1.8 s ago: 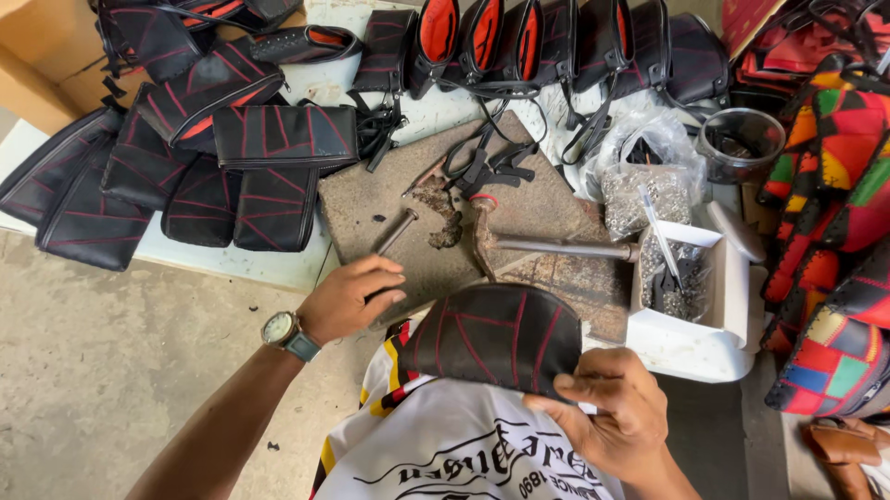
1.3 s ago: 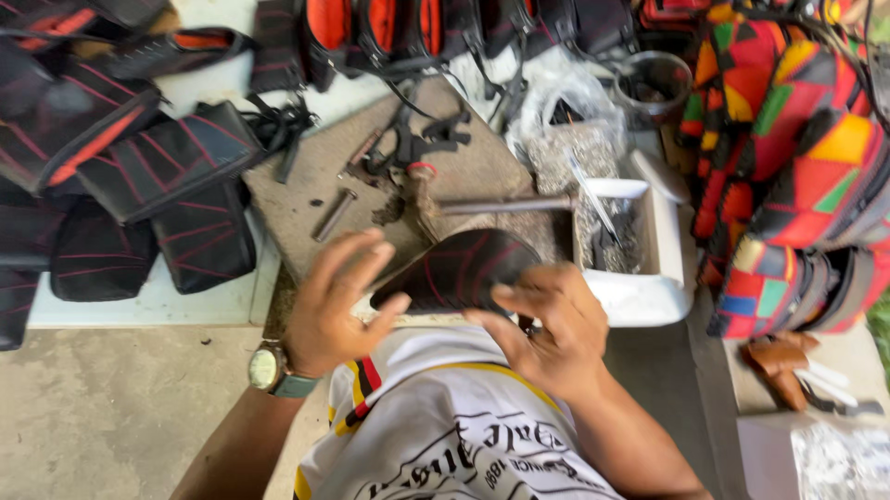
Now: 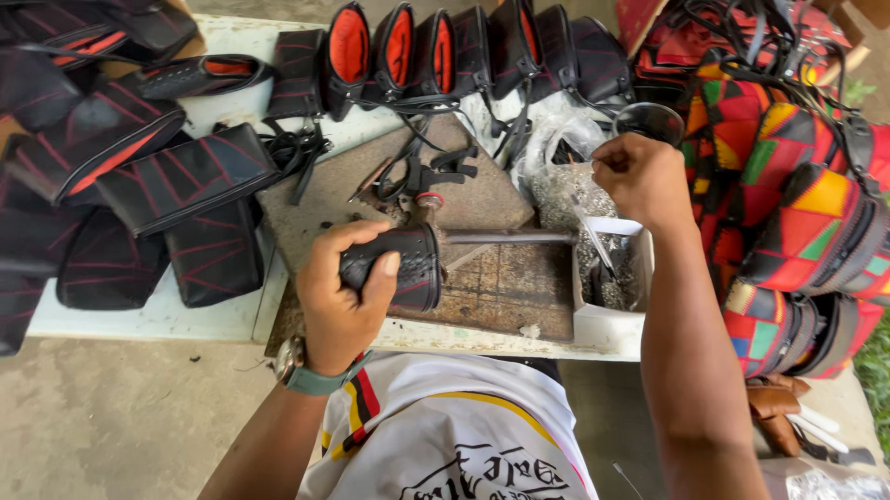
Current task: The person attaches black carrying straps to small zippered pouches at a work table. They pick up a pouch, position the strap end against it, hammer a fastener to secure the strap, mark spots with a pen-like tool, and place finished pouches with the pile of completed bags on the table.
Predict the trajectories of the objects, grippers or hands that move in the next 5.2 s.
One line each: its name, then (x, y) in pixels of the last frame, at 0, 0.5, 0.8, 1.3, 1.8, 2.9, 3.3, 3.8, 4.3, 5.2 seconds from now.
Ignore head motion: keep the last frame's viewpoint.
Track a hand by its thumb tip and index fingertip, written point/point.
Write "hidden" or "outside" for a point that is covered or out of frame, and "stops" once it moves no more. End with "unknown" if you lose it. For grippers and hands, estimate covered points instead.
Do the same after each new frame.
black zippered pouch with red stitching: (395, 267) (398, 263) (402, 265) (385, 270) (394, 279) (421, 277) (412, 279) (413, 260) (469, 210) (547, 188)
left hand: (391, 253)/(368, 231) (404, 254)/(367, 230) (408, 258)/(368, 231) (398, 271)/(361, 244) (399, 283)/(385, 248) (417, 295)/(409, 266) (409, 296)/(402, 268) (424, 336)/(399, 281) (334, 268)/(314, 237) (315, 181)/(286, 183)
right hand: (594, 170)/(595, 161) (436, 263)/(459, 235) (438, 265)/(458, 236) (575, 166)/(576, 159) (568, 192)/(575, 182) (449, 276)/(471, 259) (447, 276)/(460, 256) (464, 272)/(486, 251) (524, 236)/(546, 219) (578, 218)/(586, 196)

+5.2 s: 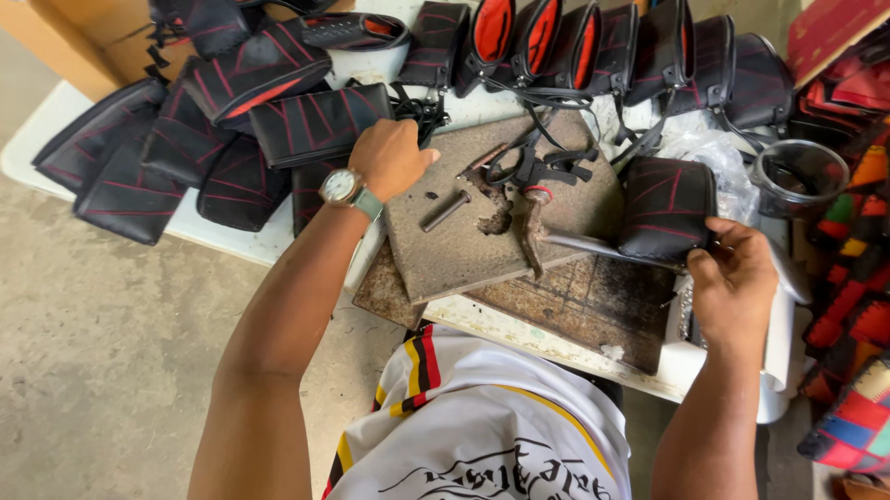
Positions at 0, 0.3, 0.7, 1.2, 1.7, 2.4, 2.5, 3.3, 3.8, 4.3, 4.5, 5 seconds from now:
black wrist strap with metal ring: hidden hidden hidden hidden hidden hidden hidden (427, 102) (508, 79) (621, 66) (605, 98) (543, 166)
black pouch with orange lining: (435, 44) (435, 44) (435, 44) (447, 21) stops
left hand: (435, 153)/(408, 149) (438, 148)/(423, 140) (468, 76)/(441, 43) (442, 15)/(420, 2) outside (409, 115)/(412, 72) (400, 75)/(400, 42) (351, 86)/(349, 78) (456, 65)/(446, 28) (571, 111)/(559, 119) (536, 114)/(533, 97) (576, 125)/(582, 105)
right hand: (697, 251)/(713, 229) (690, 253)/(724, 229) (689, 241)/(729, 224) (623, 219)/(638, 200) (452, 98)/(452, 93) (437, 114)/(432, 95) (434, 110)/(423, 95) (442, 103)/(448, 95) (556, 66)/(556, 52) (680, 38)/(691, 7) (691, 66)/(704, 36) (612, 112)/(619, 107)

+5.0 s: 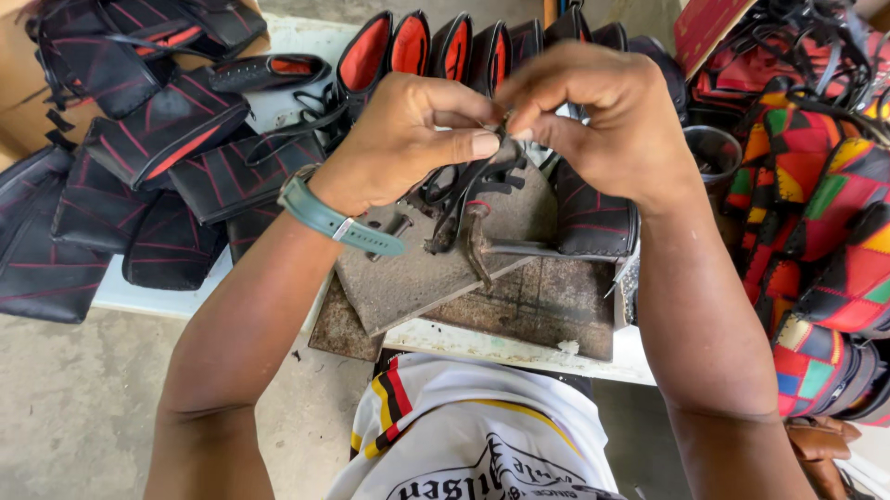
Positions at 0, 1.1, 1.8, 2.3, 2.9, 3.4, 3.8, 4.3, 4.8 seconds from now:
black wrist strap with metal ring: (466, 187) (382, 246) (469, 244) (487, 278) (490, 300) (516, 320) (506, 332) (528, 316) (507, 330)
small black leather tab: hidden hidden (498, 204) (515, 228) (521, 256) (522, 312) (534, 287) (537, 310) (532, 300)
left hand: (489, 146)/(493, 125) (378, 201)/(378, 186) (463, 228)/(463, 216) (474, 233)/(483, 222) (499, 260)/(510, 240) (503, 337)/(509, 309) (526, 307)/(532, 278) (518, 329)/(523, 305) (521, 314)/(525, 293)
right hand: (518, 130)/(522, 127) (449, 156)/(455, 149) (500, 201)/(511, 191) (519, 247)/(522, 228) (534, 272)/(535, 258) (526, 326)/(541, 323) (537, 295)/(548, 289) (538, 320)/(554, 319) (537, 311)/(552, 307)

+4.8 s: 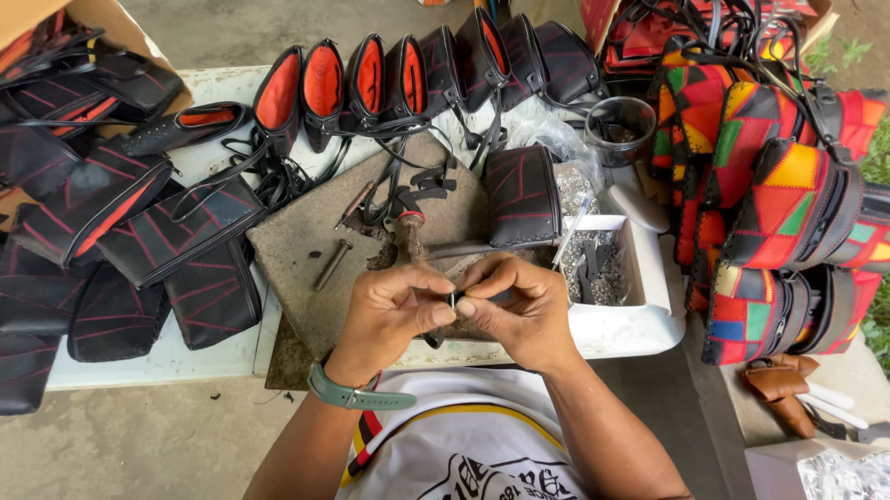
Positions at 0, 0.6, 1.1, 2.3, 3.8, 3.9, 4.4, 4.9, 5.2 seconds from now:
black zippered pouch with red stitching: (523, 196) (523, 196) (523, 196) (523, 196) (523, 196) (523, 196) (523, 196) (502, 149) (460, 212)
black wrist strap with metal ring: (438, 331) (450, 366) (461, 318) (472, 329) (471, 346) (477, 345) (499, 341) (548, 336) (488, 315)
small black leather tab: (458, 296) (466, 311) (495, 288) (482, 296) (463, 312) (461, 310) (562, 313) (573, 277) (513, 244)
left hand: (449, 312)/(449, 291) (460, 327)/(461, 302) (471, 299)/(462, 274) (473, 312)/(477, 285) (469, 327)/(472, 302) (466, 325)/(469, 300) (540, 251)/(543, 231) (541, 197)/(535, 197) (440, 204)/(433, 226)
right hand: (465, 306)/(477, 299) (473, 325)/(487, 317) (489, 309)/(501, 291) (493, 312)/(500, 288) (488, 321)/(494, 311) (487, 320)/(490, 308) (540, 322)/(538, 303) (569, 291)/(573, 279) (514, 257)/(516, 252)

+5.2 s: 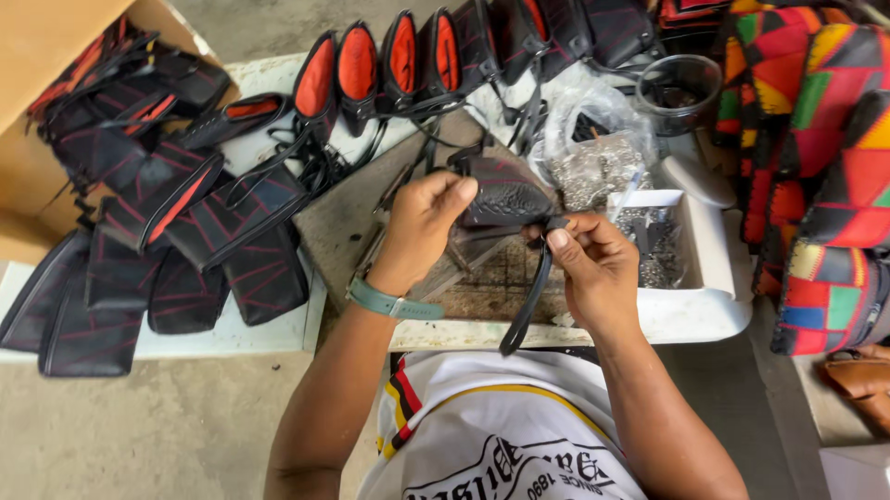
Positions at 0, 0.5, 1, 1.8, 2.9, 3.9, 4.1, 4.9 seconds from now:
black zippered pouch with red stitching: (498, 192) (509, 199) (504, 199) (513, 203) (508, 206) (500, 205) stops
black wrist strap with metal ring: (528, 299) (525, 307) (526, 314) (516, 330) (532, 335) (502, 327) (490, 323) (485, 323)
small black leather tab: (555, 224) (518, 247) (526, 257) (525, 261) (533, 270) (502, 264) (493, 258) (486, 262)
clear ballpoint pen: (622, 197) (622, 197) (622, 197) (622, 197) (622, 197) (622, 197) (622, 197) (602, 203)
left hand: (476, 184)/(470, 207) (494, 235)/(487, 254) (514, 263)/(514, 262) (518, 259)/(513, 264) (522, 266)/(520, 275) (499, 259)/(496, 262) (492, 252)/(488, 256) (486, 255)/(479, 261)
right hand: (556, 238)/(558, 232) (528, 260)/(543, 248) (533, 259)/(557, 257) (529, 275)/(545, 260) (544, 265)/(549, 270) (636, 246)/(631, 235) (664, 237)/(649, 235) (662, 248)/(652, 220)

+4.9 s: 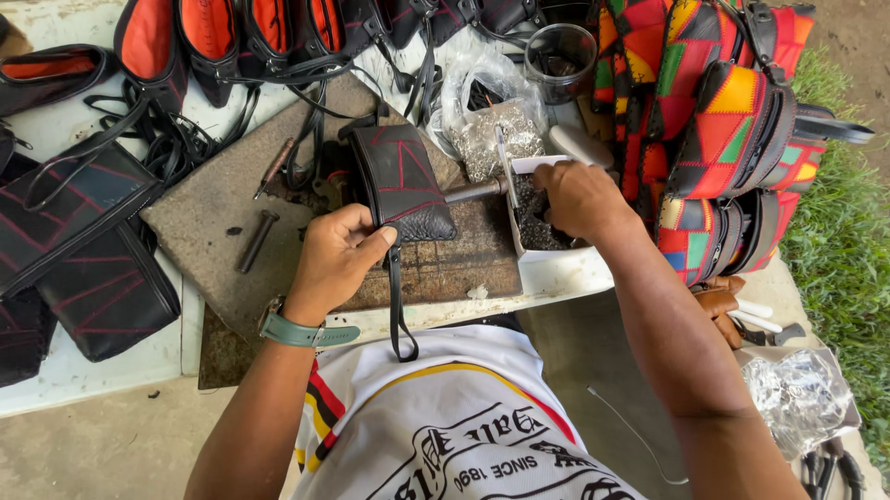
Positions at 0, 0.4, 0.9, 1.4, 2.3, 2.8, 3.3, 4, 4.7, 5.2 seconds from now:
black zippered pouch with red stitching: (399, 183) (400, 183) (398, 181) (380, 159) (361, 161) (341, 159) (324, 149) (361, 218) (361, 203) (377, 179)
black wrist strap with metal ring: (398, 306) (393, 305) (387, 304) (399, 268) (423, 301) (430, 295) (422, 297) (462, 324) (364, 361) (361, 143)
small black leather tab: (392, 240) (388, 240) (382, 222) (385, 205) (419, 210) (421, 229) hidden hidden hidden hidden
left hand: (391, 234)/(385, 240) (389, 232)/(386, 235) (374, 209)/(371, 216) (380, 190)/(371, 207) (411, 216)/(401, 215) (415, 236)/(405, 227) (416, 256)/(417, 242) (451, 274)/(433, 278) (360, 232)/(351, 251) (356, 198)/(361, 164)
right hand: (554, 212)/(544, 186) (541, 179)/(541, 164) (544, 214)/(550, 210) (551, 206)/(548, 200) (428, 220)/(452, 193) (427, 231)/(457, 208) (434, 248)/(439, 198) (459, 279)/(442, 240) (380, 314)/(356, 260) (390, 117)/(405, 144)

